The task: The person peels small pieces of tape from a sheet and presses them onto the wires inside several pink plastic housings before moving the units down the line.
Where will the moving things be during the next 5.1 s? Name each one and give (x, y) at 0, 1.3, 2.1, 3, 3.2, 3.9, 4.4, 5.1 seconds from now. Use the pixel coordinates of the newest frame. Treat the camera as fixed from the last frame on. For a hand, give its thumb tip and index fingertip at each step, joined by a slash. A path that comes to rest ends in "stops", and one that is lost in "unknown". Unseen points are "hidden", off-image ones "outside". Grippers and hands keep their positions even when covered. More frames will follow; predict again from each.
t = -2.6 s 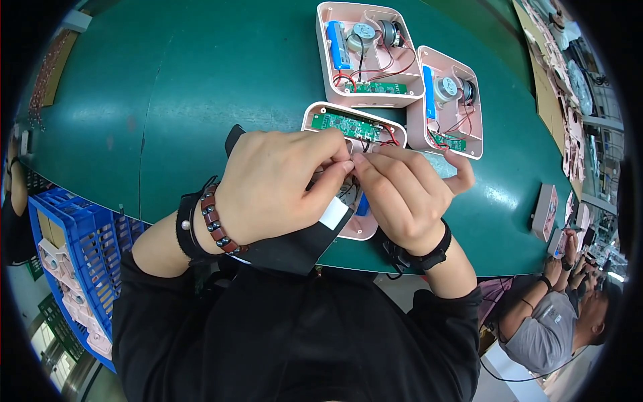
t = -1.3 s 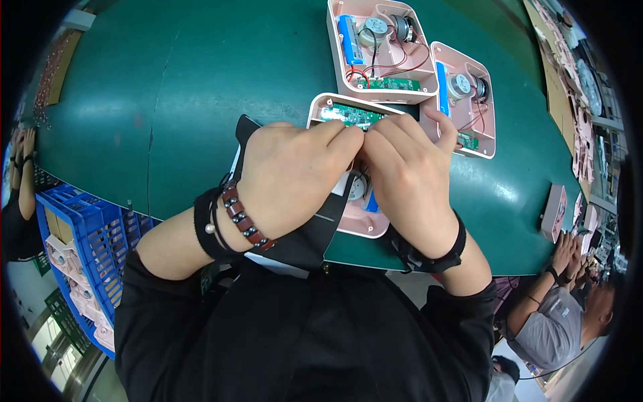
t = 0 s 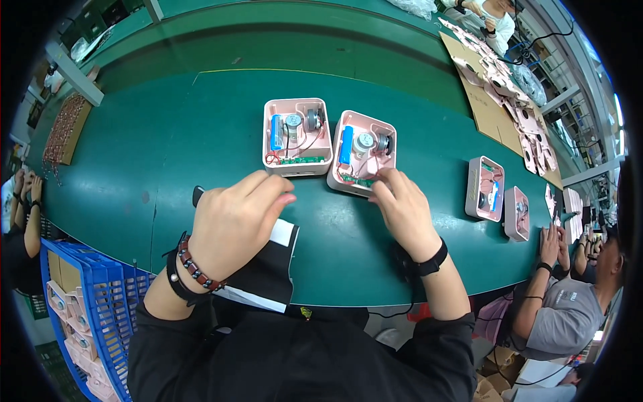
pink plastic housing with electronics: (364, 153) (340, 211) stops
black tape sheet with white backing: (259, 263) (294, 279) (328, 274) (326, 293) (328, 306) (323, 304) (304, 269) (294, 273)
small black tape piece: hidden hidden hidden (364, 250) (355, 267) (344, 292) (335, 252) (324, 205)
left hand: (291, 200)/(283, 195) (312, 242)/(309, 212) (320, 236)/(322, 225) (325, 240)/(340, 230) (337, 283)/(343, 266) (335, 298)/(322, 269) (321, 232)/(324, 210) (313, 255)/(316, 232)
right hand: (374, 201)/(382, 190) (364, 199)/(359, 177) (342, 241)/(350, 231) (361, 258)/(372, 249) (348, 268)/(360, 256) (337, 298)/(345, 281) (348, 229)/(350, 190) (344, 239)/(335, 205)

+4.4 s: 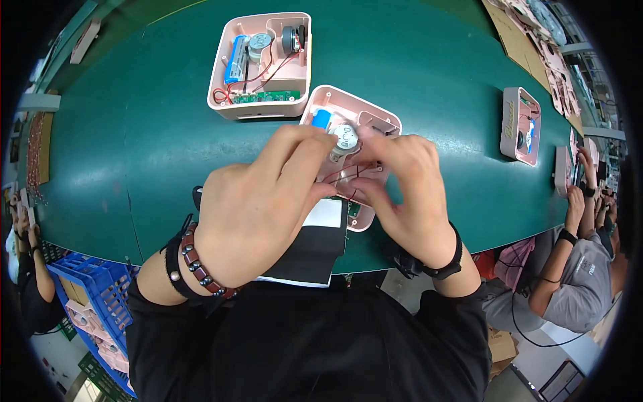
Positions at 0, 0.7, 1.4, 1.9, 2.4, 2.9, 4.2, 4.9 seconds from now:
black tape sheet with white backing: (301, 246) (290, 251) (295, 244) (293, 240) (287, 242) stops
small black tape piece: (342, 217) (322, 148) (360, 131) (372, 126) (333, 135) (346, 186) (350, 179) (352, 186)
left hand: (322, 190)/(322, 159) (314, 220)/(315, 190) (331, 201)/(330, 182) (328, 182)/(319, 175) (321, 185)/(311, 176) (314, 182)/(315, 174) (332, 176)/(332, 167) (335, 178)/(337, 168)
right hand: (359, 179)/(358, 131) (354, 190)/(337, 151) (356, 188)/(359, 136) (363, 181)/(385, 122) (350, 186)/(342, 140) (352, 186)/(363, 176) (364, 181)/(364, 183) (355, 193)/(361, 188)

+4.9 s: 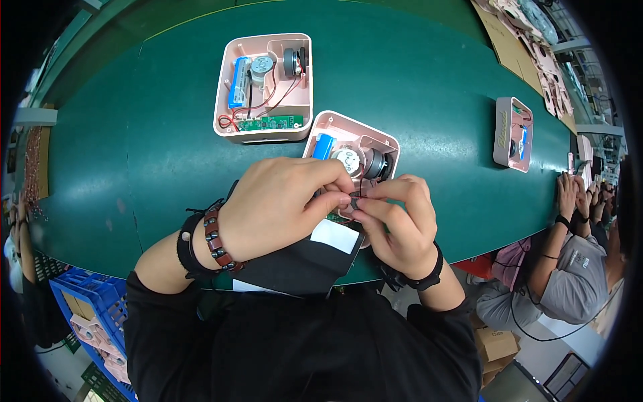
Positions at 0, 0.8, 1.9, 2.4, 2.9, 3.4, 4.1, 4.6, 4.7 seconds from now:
pink plastic housing with electronics: (146, 17) (146, 17) (146, 17) outside (375, 72) stops
black tape sheet with white backing: (298, 258) (301, 261) (295, 253) (303, 261) (284, 263) (294, 262) (296, 264) (309, 263) (313, 262)
small black tape piece: (355, 203) (359, 189) (358, 189) (350, 186) (341, 182) (346, 183) hidden hidden hidden
left hand: (339, 196)/(341, 187) (344, 200)/(341, 188) (347, 201)/(347, 188) (355, 211)/(356, 205) (330, 186)/(327, 181) (333, 189)/(332, 182) (326, 201)/(327, 194) (317, 205)/(323, 203) (317, 206)/(325, 203)
right hand: (357, 208)/(364, 205) (360, 196)/(369, 184) (321, 7)/outside outside (366, 140)/(374, 112) (354, 189)/(359, 189) (354, 195)/(356, 198) (354, 207)/(355, 212) (355, 206)/(355, 211)

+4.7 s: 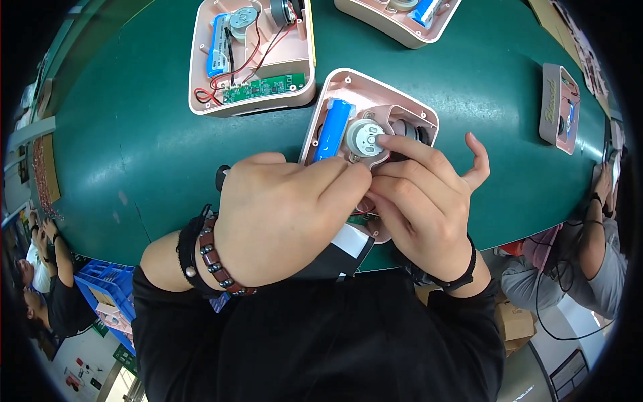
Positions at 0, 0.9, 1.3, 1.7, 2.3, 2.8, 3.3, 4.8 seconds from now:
pink plastic housing with electronics: (368, 151) (368, 151) (368, 151) (376, 144) (509, 125) (586, 114) stops
pink plastic housing with electronics: (252, 52) (252, 52) (252, 52) (252, 52) (252, 52) (252, 52) (240, 48) (164, 59)
pink plastic housing with electronics: (398, 14) (398, 14) (398, 14) (398, 14) (398, 14) outside (364, 17) (429, 58)
black tape sheet with white backing: (327, 256) (324, 253) (332, 258) (313, 268) (263, 307) (286, 280) (256, 218) (438, 184)
left hand: (332, 185)/(341, 184) (334, 184)/(335, 179) (332, 187)/(347, 185) (313, 183)/(329, 177) (281, 230)/(271, 222) (340, 197)/(308, 187) (251, 111)/(246, 110) (450, 111)/(453, 98)
right hand: (380, 184)/(380, 193) (372, 185)/(382, 187) (379, 187)/(382, 191) (377, 184)/(385, 177) (502, 170)/(509, 138) (396, 54)/(390, 16) (402, 92)/(390, 79) (477, 110)/(492, 105)

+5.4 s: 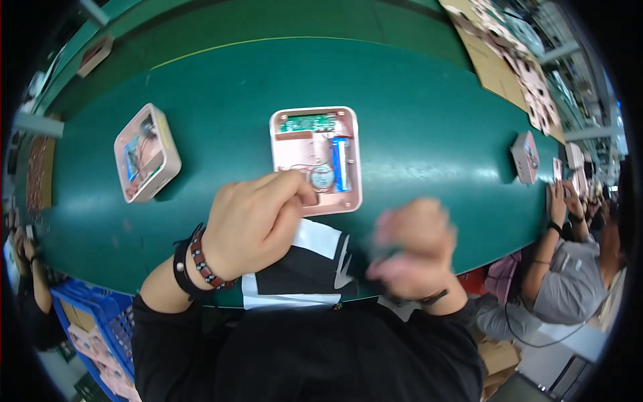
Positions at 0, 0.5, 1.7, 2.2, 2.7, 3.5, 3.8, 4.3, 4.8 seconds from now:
black tape sheet with white backing: (293, 266) (276, 247) (274, 233) (274, 234) (273, 234) (273, 232) (277, 234) (272, 235) (272, 236)
small black tape piece: (370, 251) (289, 126) (295, 103) (312, 125) (311, 151) (311, 156) (312, 145) (311, 154) (313, 151)
left hand: (288, 200)/(300, 191) (303, 176)/(300, 160) (295, 161)/(290, 156) (298, 157)/(292, 156) (296, 156)/(291, 149) (297, 151)/(291, 148) (297, 149)/(297, 145) (295, 159)/(301, 149) (303, 158)/(303, 150)
right hand: (357, 243)/(373, 232) (325, 181)/(290, 132) (316, 161)/(294, 108) (324, 143)/(314, 118) (316, 150)/(319, 143) (318, 149)/(324, 154) (322, 152)/(323, 151) (318, 159)/(316, 151) (317, 150)/(318, 141)

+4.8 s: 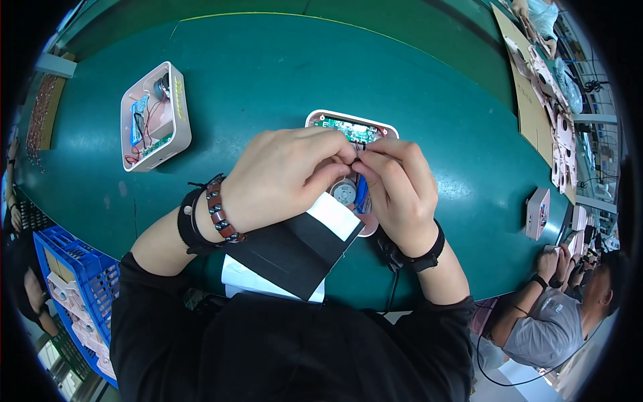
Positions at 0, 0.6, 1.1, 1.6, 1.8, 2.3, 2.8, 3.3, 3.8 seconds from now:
black tape sheet with white backing: (288, 245) (289, 243) (290, 241) (293, 241) (292, 241) (291, 246) (286, 243) (288, 239) (302, 231)
small black tape piece: (354, 164) (354, 165) (356, 163) (351, 163) (353, 162) (354, 166) (347, 168) (349, 161) (354, 147)
left hand: (340, 168)/(343, 160) (342, 167)/(334, 160) (341, 166)/(330, 158) (346, 166)/(337, 157) (341, 164)/(340, 153) (342, 170)/(331, 164) (339, 167)/(337, 160) (331, 163)/(330, 160) (335, 147)/(336, 146)
right hand: (357, 163)/(363, 156) (356, 165)/(365, 150) (354, 166)/(355, 160) (350, 165)/(357, 162) (353, 162)/(361, 157) (357, 170)/(362, 169) (361, 168)/(361, 178) (360, 162)/(360, 165) (367, 151)/(365, 152)

